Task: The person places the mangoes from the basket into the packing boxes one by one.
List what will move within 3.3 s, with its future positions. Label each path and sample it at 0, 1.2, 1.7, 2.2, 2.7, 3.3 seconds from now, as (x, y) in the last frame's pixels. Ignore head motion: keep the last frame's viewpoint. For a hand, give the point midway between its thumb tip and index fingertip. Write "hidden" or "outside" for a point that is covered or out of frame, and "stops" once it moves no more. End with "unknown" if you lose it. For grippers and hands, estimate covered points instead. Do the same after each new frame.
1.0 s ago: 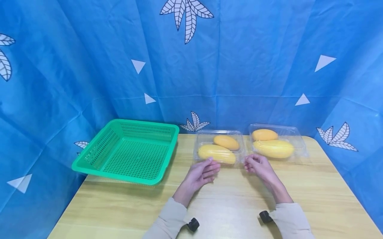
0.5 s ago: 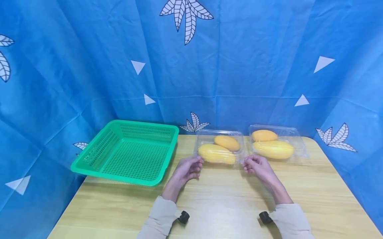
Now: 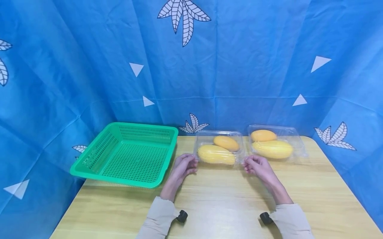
right hand: (242, 161) (212, 170) (201, 165) (197, 162) (197, 161) unknown

